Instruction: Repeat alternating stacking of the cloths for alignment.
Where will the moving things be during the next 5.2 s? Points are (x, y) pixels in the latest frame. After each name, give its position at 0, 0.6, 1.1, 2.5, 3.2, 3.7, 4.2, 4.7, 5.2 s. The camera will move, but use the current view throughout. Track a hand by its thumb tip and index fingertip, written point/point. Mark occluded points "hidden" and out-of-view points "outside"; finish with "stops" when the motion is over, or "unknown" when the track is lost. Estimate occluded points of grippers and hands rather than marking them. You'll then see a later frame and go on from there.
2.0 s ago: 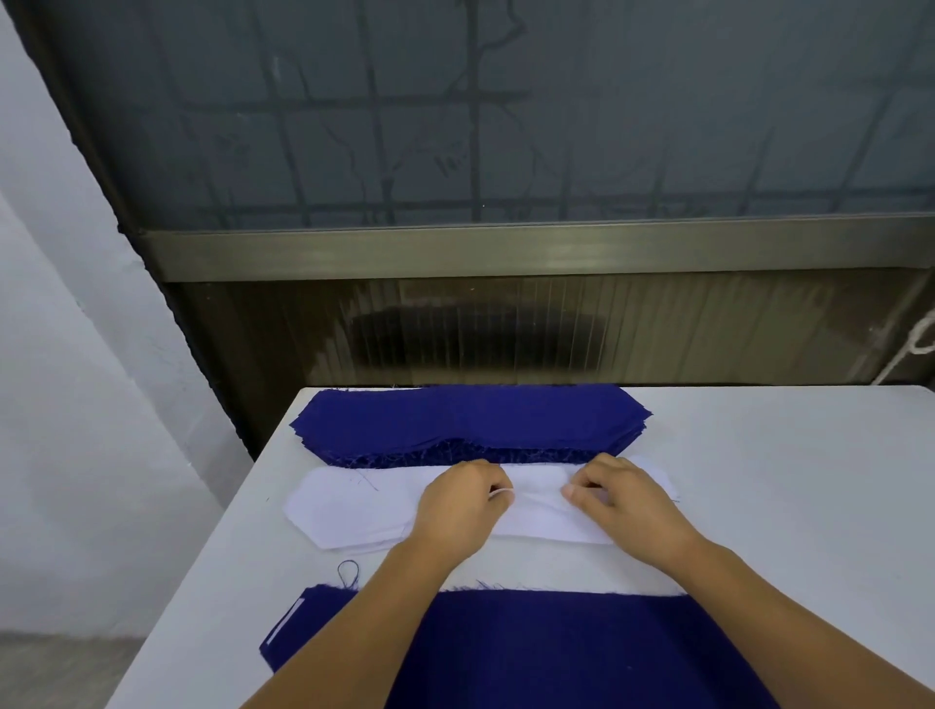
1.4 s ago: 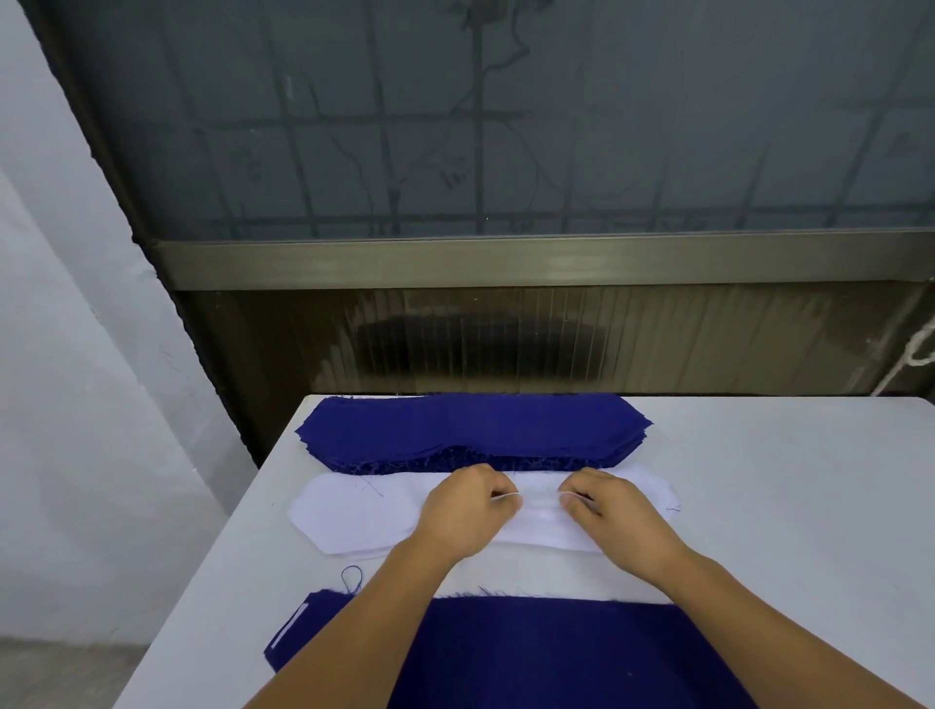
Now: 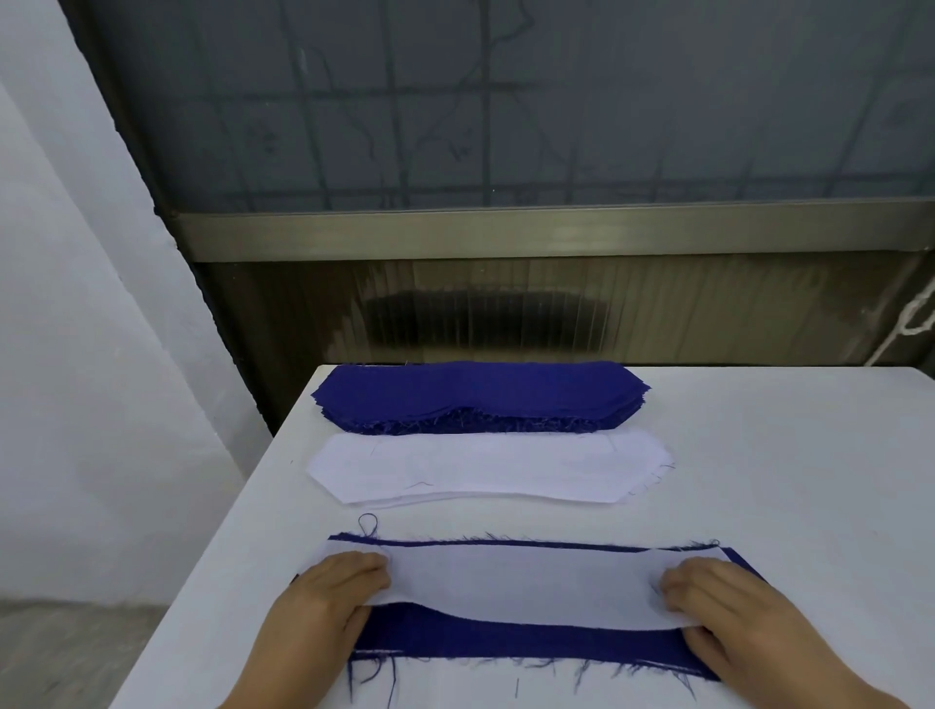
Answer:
white cloth strip: (526, 585) (526, 590) (529, 603) (529, 603) (529, 603) (529, 603) hidden hidden hidden
white cloth strip: (491, 465) (491, 465) (491, 465) (508, 463) (529, 564) (530, 583) (532, 594) stops
left hand: (364, 604)/(388, 595) (380, 621)/(391, 606) (394, 596)/(390, 594) (487, 453)/(495, 452) (388, 594)/(391, 587) (383, 644)/(396, 609) (418, 606)/(404, 595) (488, 384)/(492, 369) (515, 394)/(500, 381)
right hand: (689, 592)/(667, 604) (685, 622)/(680, 627) (671, 595)/(681, 597) (580, 452)/(580, 456) (683, 590)/(668, 590) (703, 595)/(678, 619) (677, 649)/(685, 638) (573, 405)/(561, 399) (555, 382)/(550, 391)

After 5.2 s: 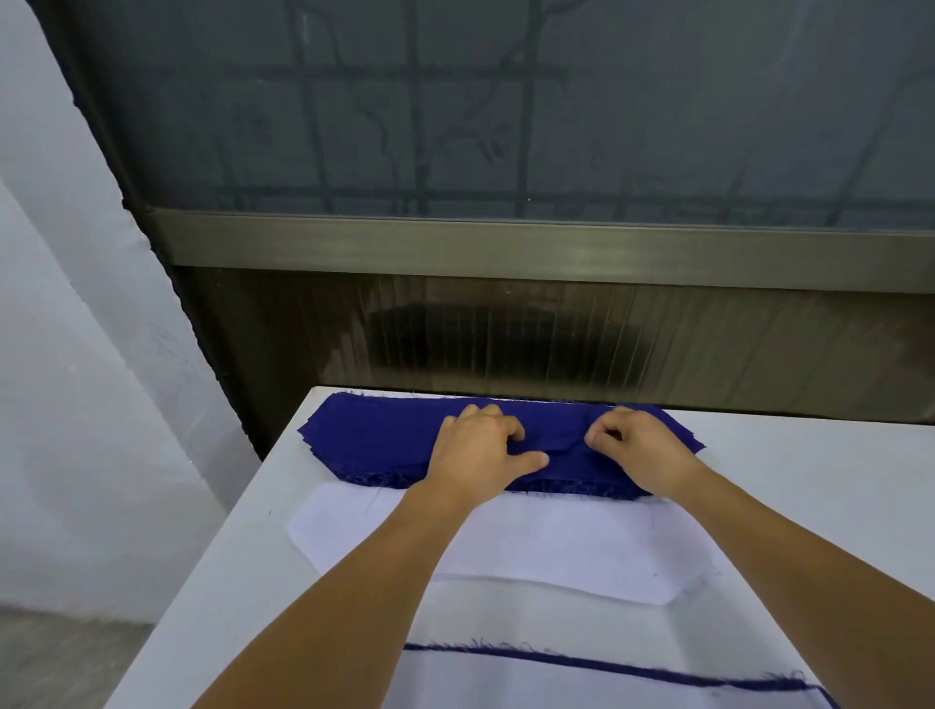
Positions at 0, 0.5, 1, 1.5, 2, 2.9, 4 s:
blue cloth strip: (519, 437) (517, 431) (520, 537) (552, 689) (548, 702) stops
left hand: (542, 446)/(523, 426) (499, 422)/(506, 413) (406, 563)/(415, 550) outside outside outside (560, 441)/(548, 433)
right hand: (590, 433)/(583, 444) (593, 431)/(587, 430) (687, 616)/(672, 597) outside outside outside (606, 422)/(609, 439)

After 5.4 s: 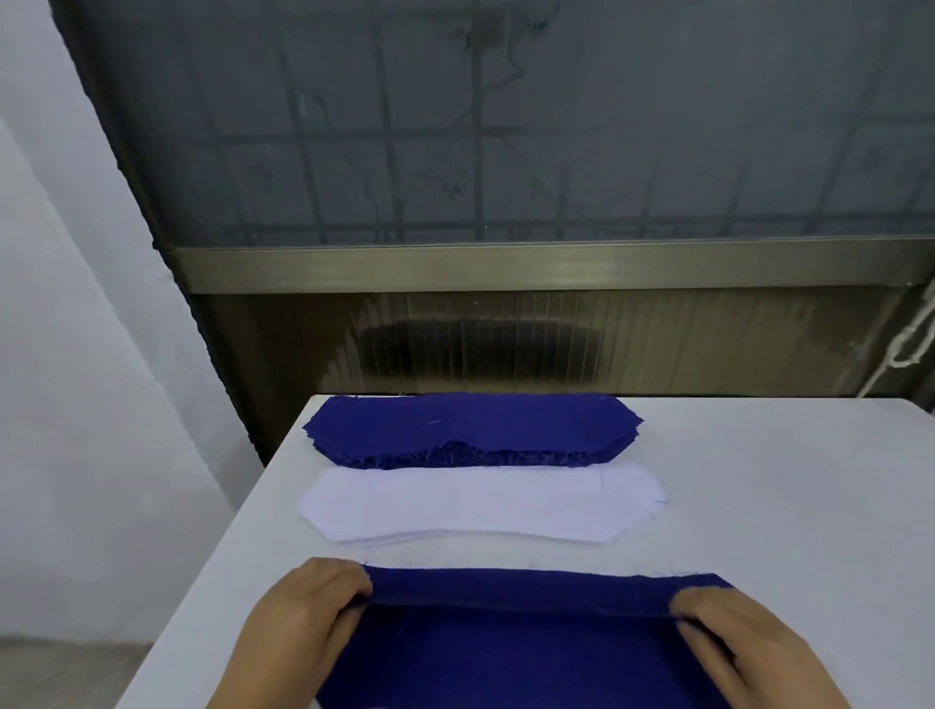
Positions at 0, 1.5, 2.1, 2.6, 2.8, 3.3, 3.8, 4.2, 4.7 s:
blue cloth strip: (522, 591) (522, 648) stops
white cloth strip: (485, 500) (485, 500) (529, 496) (533, 491) (533, 490) (491, 503) (518, 635) (518, 632) (521, 652)
left hand: (358, 607)/(366, 613) (515, 496)/(524, 475) (526, 490)/(525, 491) (536, 491)/(534, 485) (529, 475)/(523, 485) (376, 504)/(386, 506) (327, 686)/(365, 652) (353, 666)/(381, 665) (382, 682)/(388, 669)
right hand: (710, 669)/(679, 642) (570, 502)/(564, 492) (570, 477)/(578, 499) (570, 468)/(568, 482) (539, 503)/(549, 482) (607, 523)/(600, 530) (698, 676)/(663, 677) (688, 652)/(663, 669) (682, 656)/(673, 669)

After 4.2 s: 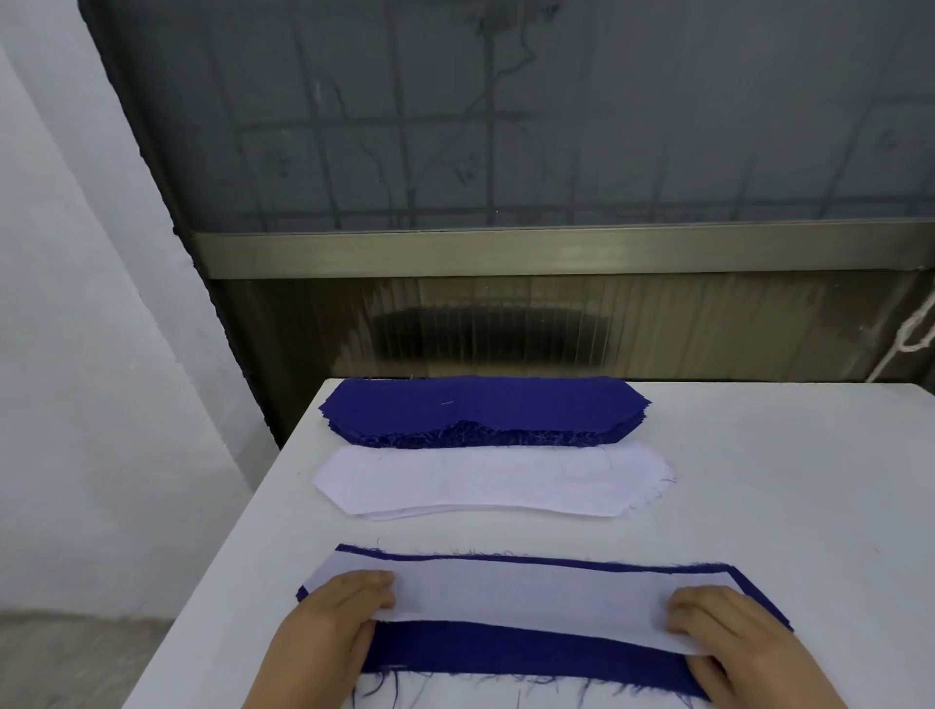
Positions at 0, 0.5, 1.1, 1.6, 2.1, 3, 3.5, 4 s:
white cloth strip: (529, 596) (531, 616) (531, 616) (531, 616) (531, 616) (531, 616) (531, 616) hidden
white cloth strip: (494, 478) (494, 478) (494, 478) (531, 464) (521, 462) (526, 594) (530, 601) (533, 610)
left hand: (373, 626)/(398, 627) (400, 638)/(405, 630) (508, 491)/(520, 475) (540, 481)/(531, 470) (491, 461)/(500, 463) (363, 614)/(379, 597) (384, 583)/(392, 601) (375, 613)/(400, 615)
right hand: (692, 615)/(667, 633) (686, 618)/(677, 634) (580, 481)/(572, 469) (575, 456)/(578, 476) (576, 471)/(579, 465) (701, 609)/(670, 625) (701, 646)/(673, 625) (682, 654)/(693, 653)

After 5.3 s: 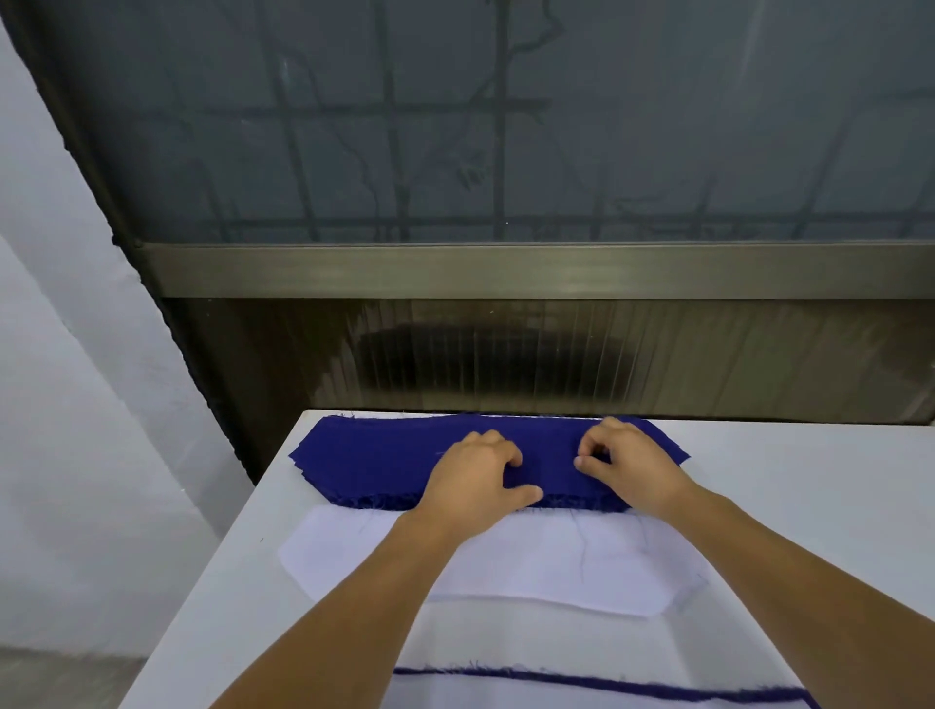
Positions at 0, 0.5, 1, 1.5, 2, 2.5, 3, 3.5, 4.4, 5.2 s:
blue cloth strip: (519, 455) (522, 455) (511, 452) (515, 570) outside outside outside stops
white cloth strip: (504, 558) (504, 558) (504, 558) (504, 558) (504, 558) (504, 558) (504, 558) (504, 558) (504, 558) (546, 544)
left hand: (540, 485)/(523, 452) (533, 453)/(524, 446) (481, 454)/(482, 438) (376, 609)/(389, 585) outside outside outside (502, 572)/(508, 540) (536, 527)/(523, 513) (536, 535)/(532, 534)
right hand: (575, 460)/(577, 461) (578, 429)/(582, 445) (592, 446)/(587, 443) (696, 632)/(668, 603) outside outside outside (622, 595)/(617, 587) (576, 557)/(586, 545) (543, 556)/(549, 519)

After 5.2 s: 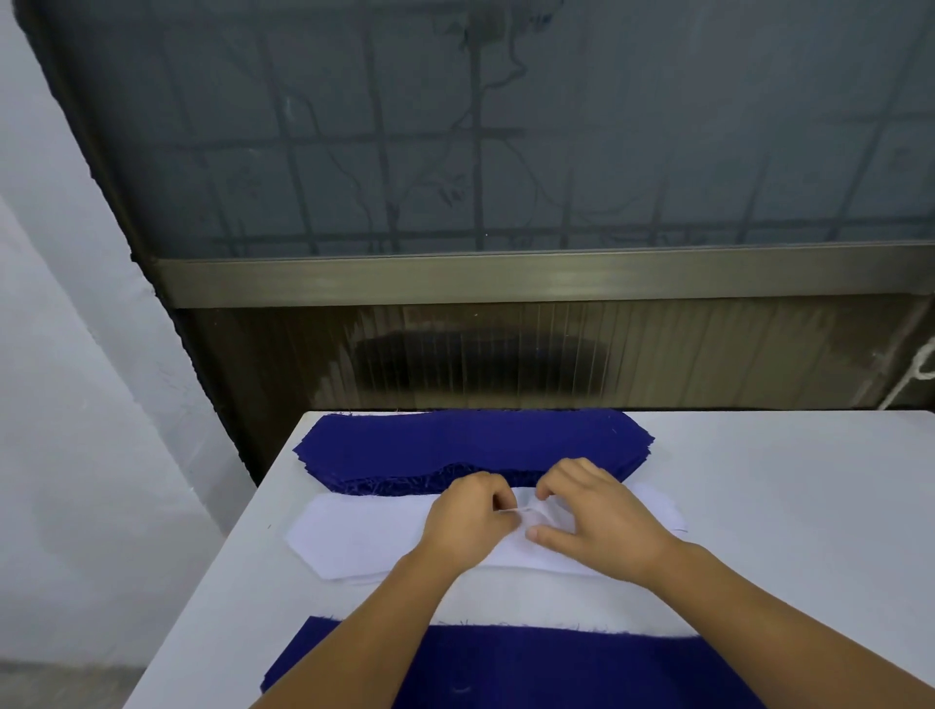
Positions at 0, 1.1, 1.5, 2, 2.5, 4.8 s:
white cloth strip: (526, 516) outside outside stops
white cloth strip: hidden (492, 556) (492, 556) (492, 556) (492, 556) (529, 696)
left hand: (519, 512)/(515, 511) (353, 676)/(387, 660) outside (377, 682)/outside (489, 543)/(500, 520) outside/(378, 701)
right hand: (524, 526)/(529, 496) (714, 685)/(685, 675) outside (724, 706)/outside (596, 545)/(586, 534) unknown

